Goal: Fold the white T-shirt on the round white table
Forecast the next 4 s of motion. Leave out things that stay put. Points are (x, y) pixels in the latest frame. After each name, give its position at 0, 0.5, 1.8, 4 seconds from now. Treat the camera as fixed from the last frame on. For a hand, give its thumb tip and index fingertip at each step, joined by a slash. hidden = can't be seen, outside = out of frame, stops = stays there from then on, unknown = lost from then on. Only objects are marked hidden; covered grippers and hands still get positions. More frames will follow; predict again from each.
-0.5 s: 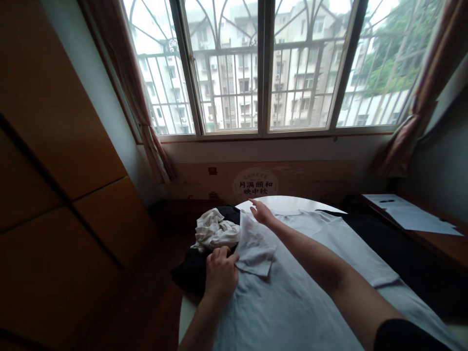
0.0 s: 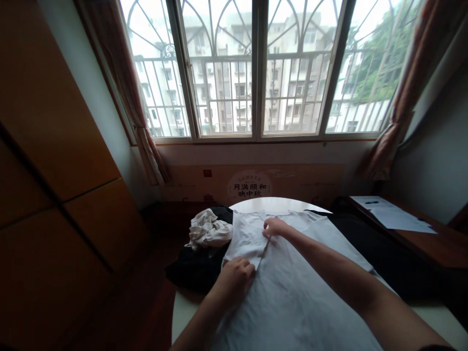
white T-shirt: (289, 280) (287, 283) (277, 279) outside
left hand: (250, 276)/(255, 277) (251, 269)/(256, 267) (226, 260)/(231, 259) outside
right hand: (262, 230)/(264, 230) (262, 229)/(265, 228) (229, 210)/(230, 209) outside

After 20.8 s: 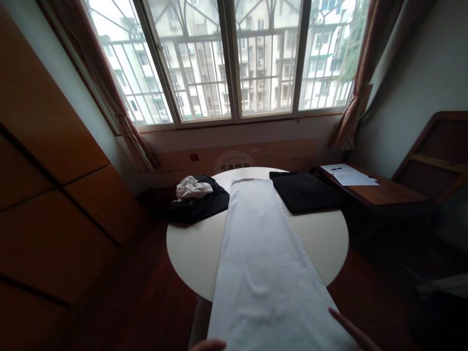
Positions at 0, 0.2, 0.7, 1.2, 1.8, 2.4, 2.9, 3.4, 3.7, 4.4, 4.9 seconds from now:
white T-shirt: hidden hidden hidden (261, 253) (257, 252) (258, 246) (260, 241) (255, 223) stops

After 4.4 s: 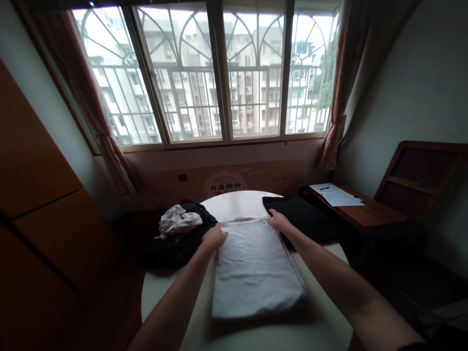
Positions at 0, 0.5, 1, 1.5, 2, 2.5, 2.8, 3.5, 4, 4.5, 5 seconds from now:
left hand: (225, 233)/(221, 226) (223, 221)/(222, 210) (261, 251)/(263, 249) (300, 276)/(294, 272) (305, 282)/(299, 280) (262, 272)/(267, 260) (246, 264)/(244, 247) (274, 326)/(286, 296) (279, 332)/(293, 322) (246, 253)/(252, 244) (252, 266)/(252, 250)
right hand: (270, 222)/(270, 210) (271, 216)/(267, 214) (272, 217)/(269, 213) (271, 221)/(269, 211) (274, 216)/(269, 211) (265, 220)/(259, 215) (249, 244)/(241, 243) (250, 239)/(246, 228) (241, 251)/(233, 238) (248, 268)/(238, 249) (289, 294)/(283, 272)

